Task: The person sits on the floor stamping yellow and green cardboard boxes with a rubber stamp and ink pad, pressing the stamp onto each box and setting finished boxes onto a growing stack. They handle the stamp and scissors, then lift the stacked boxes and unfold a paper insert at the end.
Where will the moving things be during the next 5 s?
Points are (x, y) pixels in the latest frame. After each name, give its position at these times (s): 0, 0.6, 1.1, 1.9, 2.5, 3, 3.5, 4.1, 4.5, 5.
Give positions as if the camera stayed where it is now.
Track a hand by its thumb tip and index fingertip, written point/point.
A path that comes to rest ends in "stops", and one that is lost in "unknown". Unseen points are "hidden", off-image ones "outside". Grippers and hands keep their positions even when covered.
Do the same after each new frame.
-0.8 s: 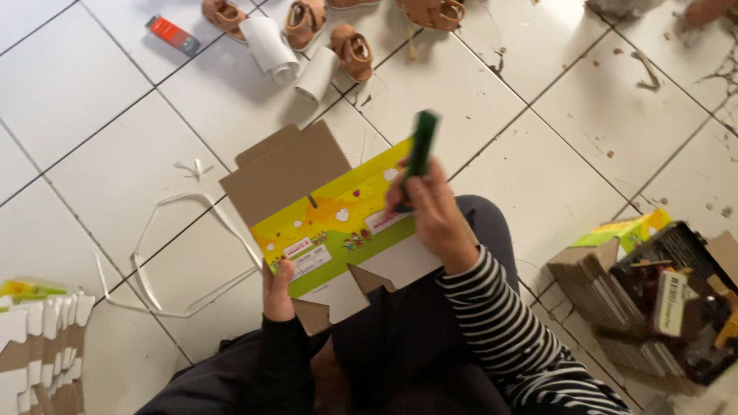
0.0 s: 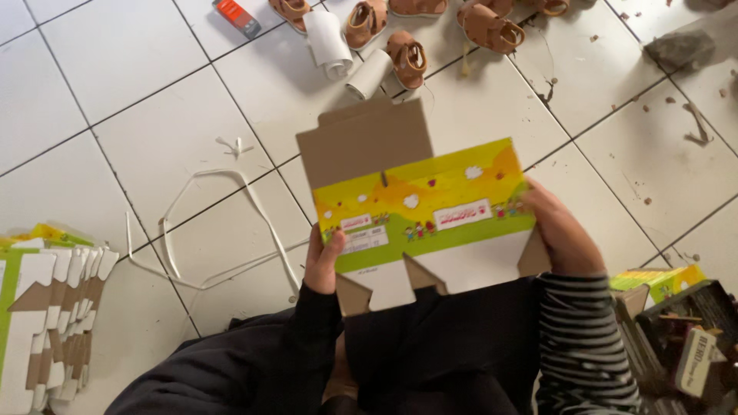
flat yellow-green box with brown flap: (417, 213) (523, 145) (544, 170) (512, 176) stops
stack of flat yellow-green boxes: (46, 317) (46, 317) (46, 317) (46, 317) (46, 317) (46, 317) (49, 307) (190, 219) (270, 198) (254, 209)
rolled white printed label sheet: (329, 44) (329, 44) (329, 44) (332, 42) (187, 87) outside (253, 279) stops
left hand: (335, 236)/(337, 220) (96, 316)/(105, 300) (28, 367)/(34, 361) (125, 266)/(120, 262) (137, 255)/(138, 250) (3, 402)/outside (14, 373)/(5, 393) (144, 261)/(122, 264) (237, 237)/(225, 230) (192, 230)/(186, 223)
right hand: (529, 192)/(510, 183) (578, 183)/(563, 173) (587, 214)/(574, 213) (340, 106)/(331, 76) (213, 108)/(199, 88) (31, 253)/(17, 233) (55, 224)/(77, 220) (255, 178)/(255, 184) (340, 178)/(335, 166) (315, 160)/(336, 175)

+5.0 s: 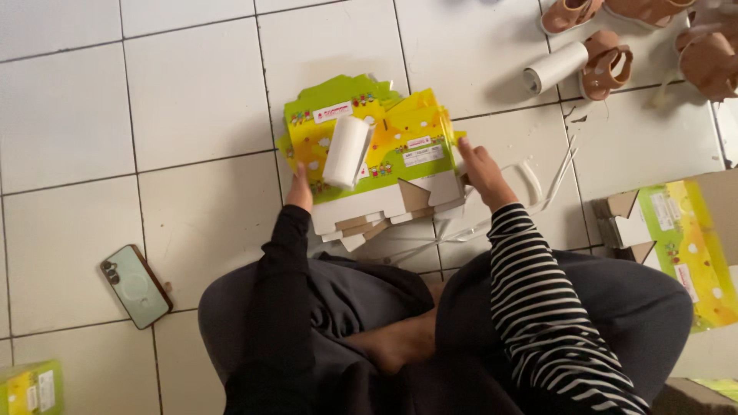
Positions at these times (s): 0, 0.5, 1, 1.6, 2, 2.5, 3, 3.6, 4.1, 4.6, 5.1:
stack of flat yellow-green boxes: (372, 159) (370, 152) (354, 124) (377, 146) (371, 143) (363, 131) stops
rolled white printed label sheet: (347, 151) (347, 151) (347, 151) (347, 151) (347, 151) (347, 151) (386, 242) (382, 158) (375, 148) (404, 130) (401, 127)
left hand: (312, 156)/(302, 145) (324, 159)/(310, 155) (325, 183)/(314, 153) (341, 194)/(331, 171) (304, 140)/(314, 139) (296, 139)/(297, 133) (292, 140)/(286, 125) (361, 174)/(351, 144) (351, 173)/(340, 137) (372, 195)/(367, 161) (367, 196)/(361, 158)
right hand: (457, 136)/(461, 157) (443, 152)/(435, 154) (456, 179)/(460, 120) (453, 186)/(454, 140) (456, 121)/(436, 141) (427, 147)/(442, 128) (379, 243)/(365, 224) (409, 142)/(410, 124) (383, 184)/(380, 151) (455, 135)/(466, 123) (451, 131)/(488, 102)

